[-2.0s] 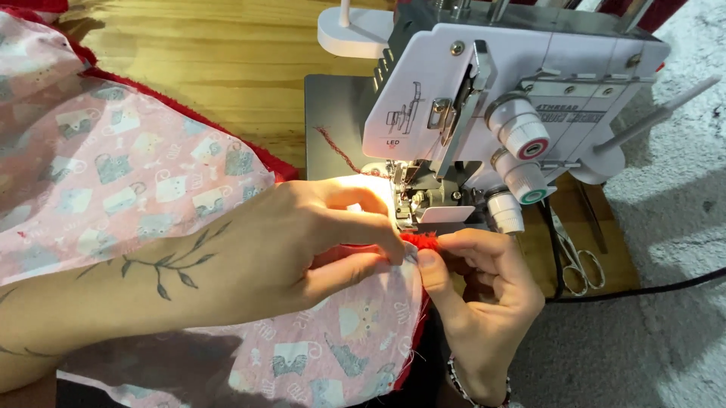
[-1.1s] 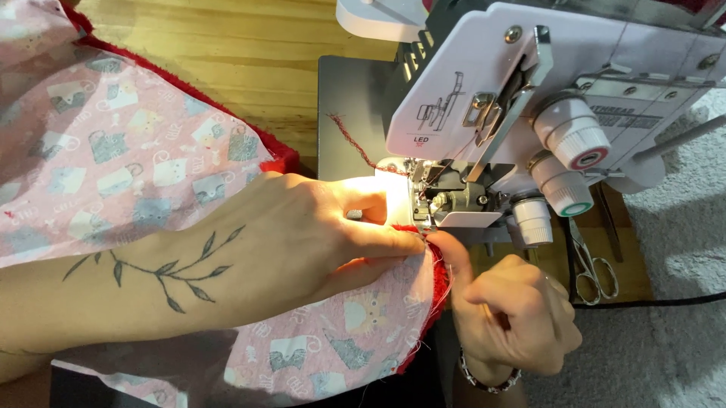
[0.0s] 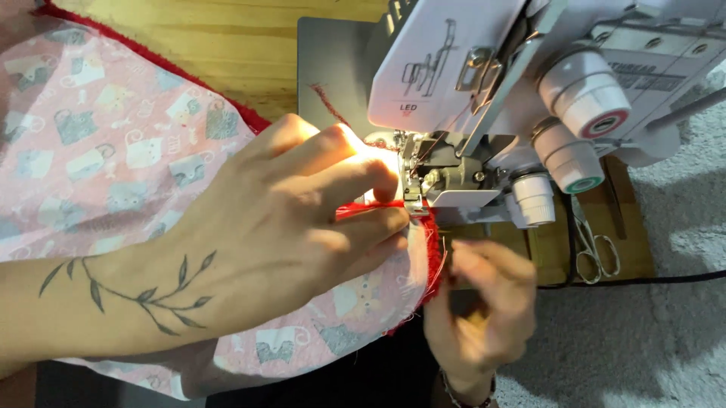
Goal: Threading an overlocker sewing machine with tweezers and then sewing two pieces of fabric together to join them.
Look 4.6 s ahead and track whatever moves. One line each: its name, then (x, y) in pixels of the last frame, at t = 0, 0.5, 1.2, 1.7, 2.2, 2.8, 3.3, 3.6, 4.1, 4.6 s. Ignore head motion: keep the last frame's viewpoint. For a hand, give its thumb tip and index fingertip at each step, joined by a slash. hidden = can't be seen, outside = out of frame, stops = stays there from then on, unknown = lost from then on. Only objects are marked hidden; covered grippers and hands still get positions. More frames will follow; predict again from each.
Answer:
pink cat-print fabric with red fleece backing: (193, 198) (189, 201) (183, 196) (187, 200) (182, 200) (200, 215) (209, 219) (207, 220) (209, 220) (204, 207)
left hand: (405, 225)/(392, 212) (405, 229)/(393, 209) (414, 214)/(372, 203) (427, 252)/(380, 221) (416, 252)/(375, 205) (379, 212)/(351, 210) (361, 198)/(369, 183) (362, 195)/(360, 190) (383, 200)/(363, 191) (405, 316)/(394, 223)
right hand: (433, 263)/(463, 254) (460, 326)/(473, 290) (411, 344)/(450, 316) (430, 338)/(454, 348) (419, 331)/(441, 337) (416, 328)/(437, 333) (415, 327)/(433, 332) (413, 325)/(434, 333) (413, 330)/(431, 331) (383, 385)/(373, 353)

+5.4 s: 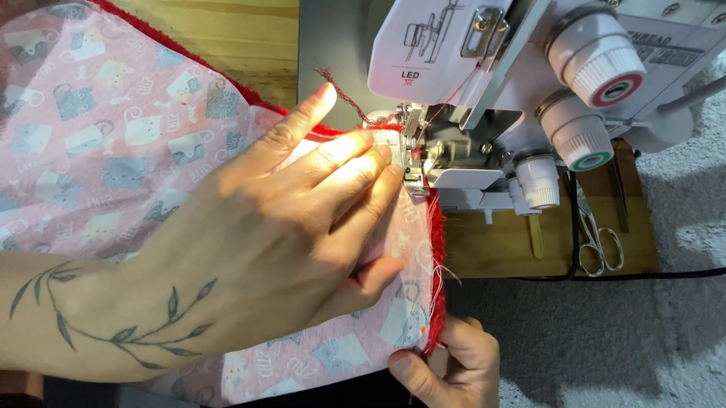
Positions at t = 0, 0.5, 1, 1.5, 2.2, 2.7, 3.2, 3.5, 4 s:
pink cat-print fabric with red fleece backing: (187, 176) (188, 173) (178, 178) (185, 178) (190, 199) (199, 205) (181, 190) (171, 188) (224, 222)
orange-headed sewing pin: (421, 339) (421, 339) (421, 339) (421, 339) (421, 339) (421, 339) (419, 241) (419, 201) (467, 333)
left hand: (407, 250)/(399, 165) (404, 219)/(391, 147) (417, 260)/(382, 151) (403, 255)/(390, 125) (397, 224)/(383, 105) (396, 208)/(347, 119) (408, 229)/(411, 240) (381, 221)/(383, 210) (440, 318)/(430, 342)
right hand: (397, 357)/(392, 341) (389, 358)/(390, 302) (389, 362)/(381, 318) (399, 369)/(389, 299) (386, 367)/(389, 290) (424, 351)/(411, 297) (419, 260)/(428, 257) (426, 263)/(457, 256) (465, 326)/(474, 325)

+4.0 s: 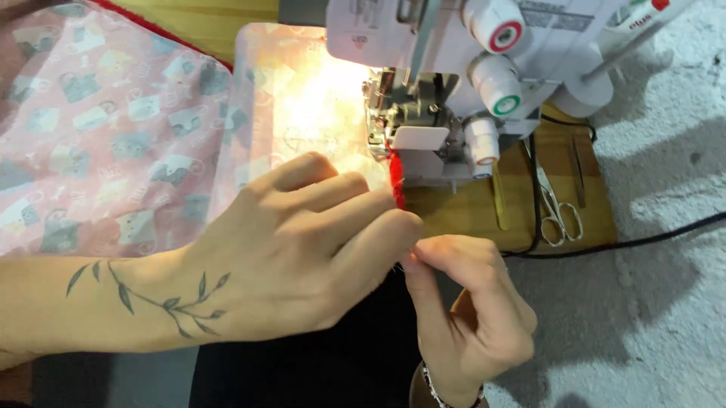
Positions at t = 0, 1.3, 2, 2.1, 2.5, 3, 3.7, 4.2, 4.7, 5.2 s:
pink cat-print fabric with red fleece backing: (210, 147) (166, 188) (186, 196) (186, 196) (200, 223) (196, 218) (202, 209) (205, 207) (204, 198) (213, 217)
left hand: (380, 219)/(376, 246) (351, 223)/(346, 107) (359, 206)/(349, 97) (359, 200)/(348, 89) (359, 184)/(349, 74) (362, 164)/(349, 68) (359, 184)/(342, 59) (358, 162)/(355, 23) (357, 143)/(368, 7) (360, 155)/(341, 78)
right hand: (414, 250)/(422, 250) (328, 347)/(332, 308) (339, 358)/(326, 325) (348, 359)/(347, 317) (349, 361)/(337, 326) (356, 352)/(348, 336) (359, 341)/(343, 328) (356, 337)/(357, 288) (354, 330)/(357, 284) (346, 339)/(350, 292)

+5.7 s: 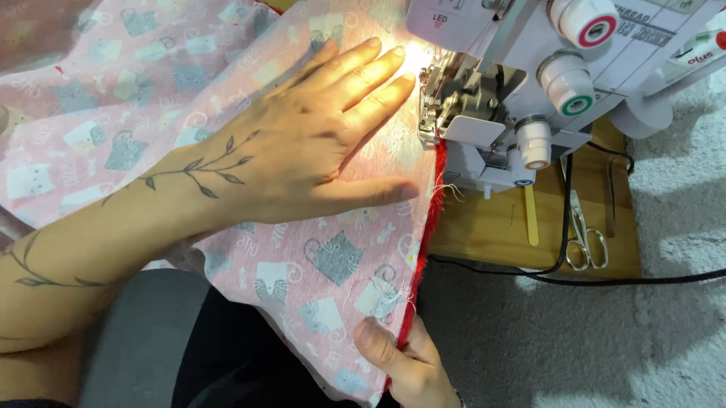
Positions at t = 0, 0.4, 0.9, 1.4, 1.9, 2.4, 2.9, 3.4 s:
pink cat-print fabric with red fleece backing: (238, 170) (245, 163) (257, 170) (256, 166) (259, 160) (257, 151) (222, 103) (226, 97)
yellow-headed sewing pin: (406, 271) (406, 271) (406, 271) (406, 271) (406, 271) (406, 271) (436, 163) (418, 101)
left hand: (411, 195)/(408, 82) (410, 202)/(411, 72) (412, 186)/(413, 50) (410, 180)/(418, 46) (412, 159)/(401, 46) (411, 143)/(395, 34) (429, 146)/(428, 145) (399, 81)/(403, 98)
right hand: (369, 328)/(370, 285) (364, 331)/(365, 290) (361, 325)/(360, 283) (363, 318)/(350, 289) (370, 323)/(365, 298) (397, 292)/(390, 287) (426, 186)/(430, 186) (433, 192)/(462, 175)

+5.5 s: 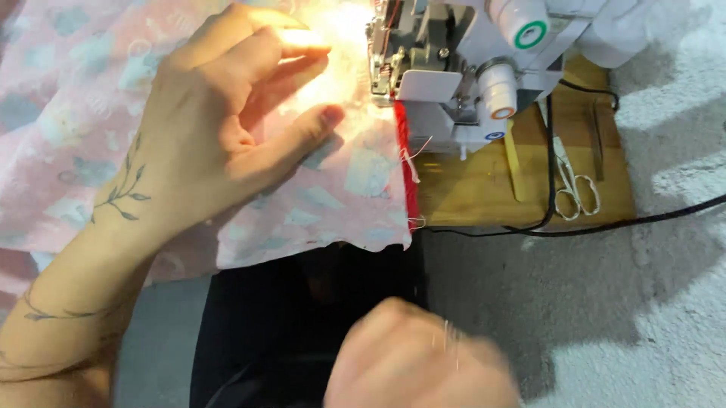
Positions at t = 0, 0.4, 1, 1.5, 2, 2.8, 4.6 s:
pink cat-print fabric with red fleece backing: (193, 125) (147, 119) (145, 112) (162, 124) (170, 137) (192, 146) (174, 126)
left hand: (336, 100)/(324, 52) (345, 149)/(333, 53) (347, 150)/(340, 40) (351, 137)/(340, 19) (355, 119)/outside (356, 96)/outside unknown
right hand: (573, 368)/(405, 369) (329, 281)/(340, 242) (331, 326)/(322, 287) (357, 308)/(346, 277) (360, 297)/(348, 267) (356, 276)/(338, 254) (365, 232)/(365, 186)

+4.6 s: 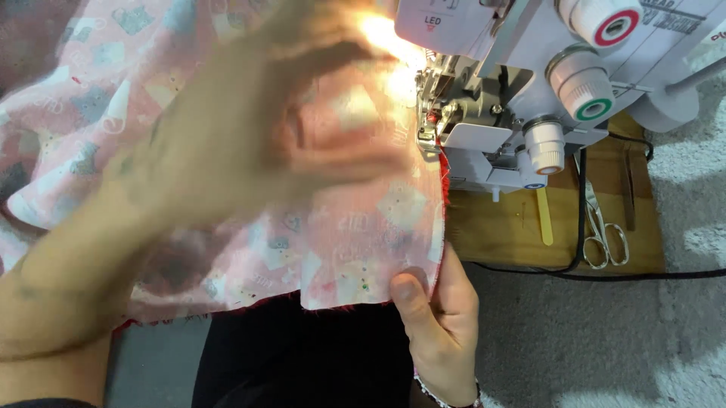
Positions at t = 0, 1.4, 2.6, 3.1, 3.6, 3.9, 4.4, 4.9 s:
pink cat-print fabric with red fleece backing: (227, 159) (241, 133) (229, 122) (241, 108) (246, 101) (248, 94) (245, 92) (243, 91)
right hand: (404, 279)/(402, 226) (431, 263)/(418, 261) (416, 247)/(432, 216) (438, 281)/(450, 253) (442, 301)/(445, 273) (442, 311)/(442, 284) (440, 310)/(437, 283) (436, 315)/(434, 287)

